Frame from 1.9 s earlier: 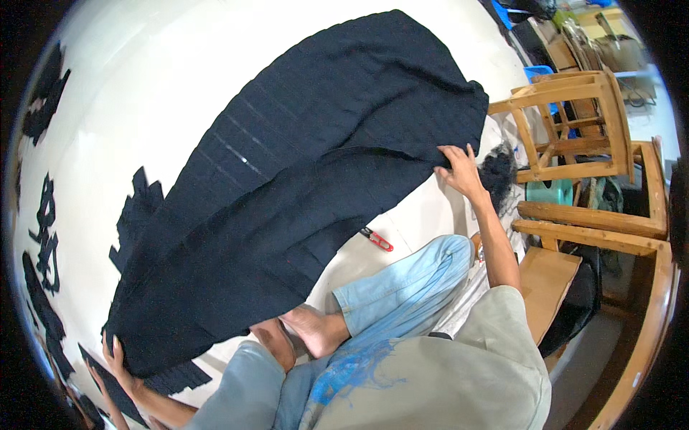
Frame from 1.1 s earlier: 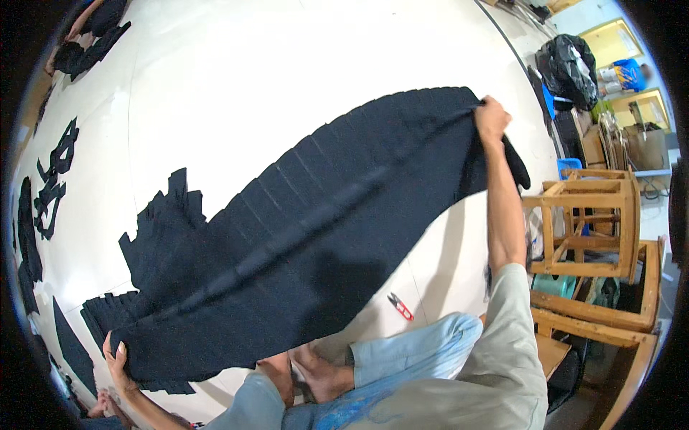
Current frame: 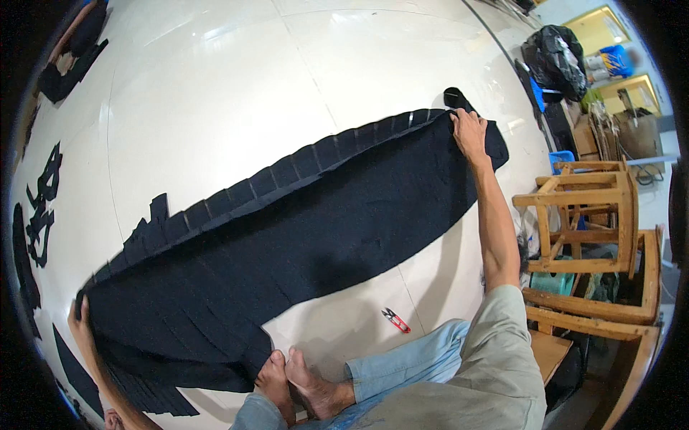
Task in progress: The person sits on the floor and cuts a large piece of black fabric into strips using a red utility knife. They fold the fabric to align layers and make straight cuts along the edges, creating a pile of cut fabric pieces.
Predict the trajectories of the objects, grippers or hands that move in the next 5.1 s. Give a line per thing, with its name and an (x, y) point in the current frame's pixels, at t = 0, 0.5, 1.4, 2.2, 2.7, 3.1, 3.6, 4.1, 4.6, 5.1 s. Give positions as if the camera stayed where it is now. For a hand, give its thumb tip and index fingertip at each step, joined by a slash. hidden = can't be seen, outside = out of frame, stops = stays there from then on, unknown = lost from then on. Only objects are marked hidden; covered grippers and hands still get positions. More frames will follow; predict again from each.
large black fabric panel: (307, 236) (256, 270) (250, 281) (274, 243) (264, 241) (271, 236) (265, 252) (258, 252) (264, 253) (255, 256)
left hand: (84, 301)/(80, 299) (363, 281)/(377, 216) (320, 358)/(317, 353) (291, 250)/(294, 247) (293, 251)/(288, 242) (296, 253)/(292, 247) (296, 262)/(287, 252) (296, 269)/(297, 263) (287, 268)/(292, 264) (301, 293)/(299, 277)
right hand: (453, 117)/(458, 115) (392, 264)/(400, 253) (345, 273)/(350, 261) (427, 295)/(418, 277) (436, 251)/(435, 241) (419, 285)/(417, 268) (383, 152)/(397, 139) (389, 210)/(396, 194) (414, 185)/(420, 188) (442, 200)/(438, 183)

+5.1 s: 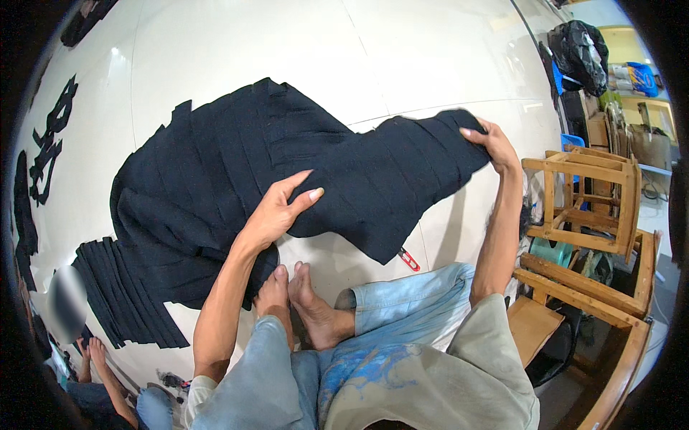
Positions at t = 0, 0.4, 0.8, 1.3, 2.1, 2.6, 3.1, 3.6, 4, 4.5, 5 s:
large black fabric panel: (274, 161) (280, 166) (244, 198) (227, 203) (234, 201) (85, 212) hidden (603, 164) (636, 187) (347, 160) (328, 176)
left hand: (319, 194)/(317, 183) (316, 221)/(306, 196) (270, 246)/(273, 244) (261, 247)/(277, 234) (270, 327)/(267, 317) (274, 412)/(255, 382) unknown
right hand: (459, 134)/(456, 121) (441, 175)/(444, 165) (286, 293)/(280, 273) (278, 230)/(275, 218) (372, 181)/(371, 172) (327, 196)/(323, 210) (298, 102)/(270, 87) unknown

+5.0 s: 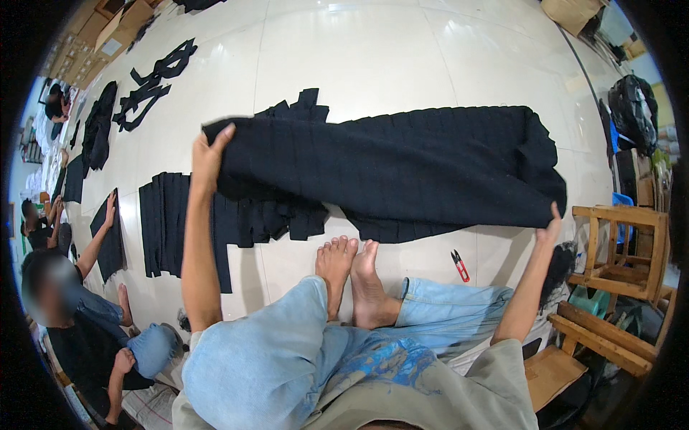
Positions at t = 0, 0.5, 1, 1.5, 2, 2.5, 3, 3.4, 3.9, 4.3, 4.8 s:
large black fabric panel: (415, 172) (420, 173) (422, 172) (429, 174) (420, 171) (415, 171) (417, 173) (456, 182) (500, 198) (448, 183) (452, 178)
left hand: (232, 129)/(231, 131) (287, 173)/(284, 175) (314, 177)/(292, 160) (319, 175)/(294, 154) (312, 202)/(289, 193) (303, 235)/(297, 233) (303, 222)/(308, 224) (157, 104)/(167, 92) outside (379, 193)/(349, 177) (382, 198)/(373, 185)
right hand: (555, 201)/(548, 195) (561, 220)/(556, 217) (551, 214)/(545, 211) (561, 213)/(554, 207) (545, 214)/(537, 211) (567, 214)/(562, 213) (570, 206)/(565, 204) (612, 179)/(603, 171) (400, 196)/(489, 115) (551, 173)/(539, 157) (542, 133)/(527, 125)

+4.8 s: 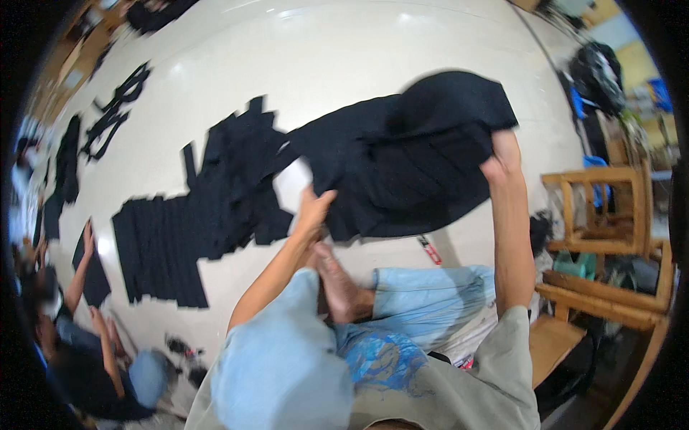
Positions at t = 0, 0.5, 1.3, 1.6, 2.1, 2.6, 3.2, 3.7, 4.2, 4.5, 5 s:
large black fabric panel: (404, 161) (404, 147) (379, 154) (387, 160) (386, 156) (378, 90) outside (384, 117) (405, 131) (419, 148) (420, 150)
left hand: (337, 192)/(328, 180) (309, 220)/(299, 215) (191, 192)/(203, 186) (216, 198)/(232, 187) (113, 110)/(127, 104) unknown
right hand: (491, 102)/(475, 96) (585, 121)/(576, 124) (541, 154)/(526, 141) (501, 180)/(486, 171) (572, 156)/(563, 149) (608, 123)/(599, 117) (597, 105)/(594, 99) (493, 170)/(487, 177) (507, 158)/(505, 164) (506, 166)/(513, 166) (416, 131)/(430, 115)

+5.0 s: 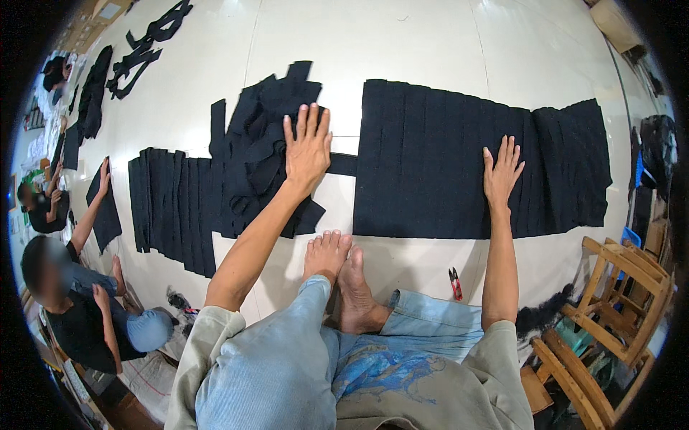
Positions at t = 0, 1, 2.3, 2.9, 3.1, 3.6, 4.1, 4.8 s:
large black fabric panel: (479, 163) (472, 171) (468, 172) (479, 172) (479, 172) (479, 172) (482, 180) (477, 173)
left hand: (331, 136)/(327, 112) (370, 97)/(366, 95) (371, 94)/(367, 93) (374, 178)/(355, 151) (368, 193)/(350, 162) (382, 228)/(381, 183) (396, 227)/(402, 184) (342, 212)/(342, 159)
right hand: (485, 150)/(505, 137) (460, 109)/(462, 96) (468, 98)/(470, 95) (478, 177)/(497, 166) (475, 194)/(499, 182) (468, 218)/(490, 207) (533, 217)/(531, 228) (544, 230)/(533, 226)

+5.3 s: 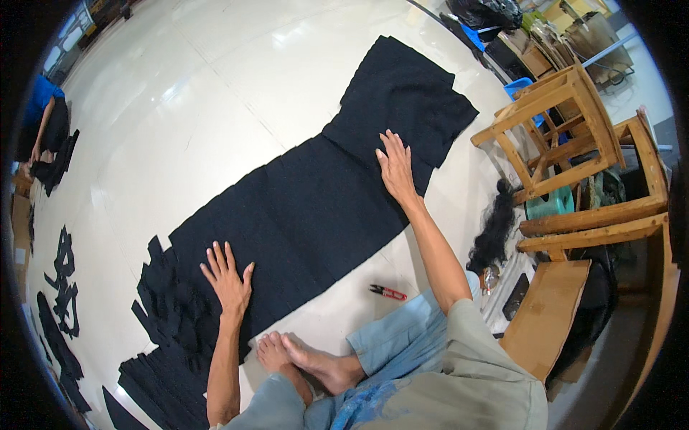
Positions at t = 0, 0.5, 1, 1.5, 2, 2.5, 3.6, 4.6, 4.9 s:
large black fabric panel: (328, 193) (351, 183) (341, 189) (338, 198) (335, 193) (335, 193) (335, 193) (322, 216) (317, 225)
red thread snips: (389, 292) (389, 292) (389, 292) (389, 292) (389, 292) (389, 292) (371, 307) (216, 262) (210, 259)
left hand: (252, 268)/(225, 246) (295, 252)/(265, 234) (255, 271)/(231, 251) unknown
right hand: (383, 154)/(391, 138) (411, 108)/(426, 102) (384, 127)/(382, 112) (382, 107)/(377, 98) (348, 135)/(358, 113) (306, 220)/(312, 186) (373, 302)/(376, 293) (217, 246)/(217, 261) (210, 245)/(209, 260)

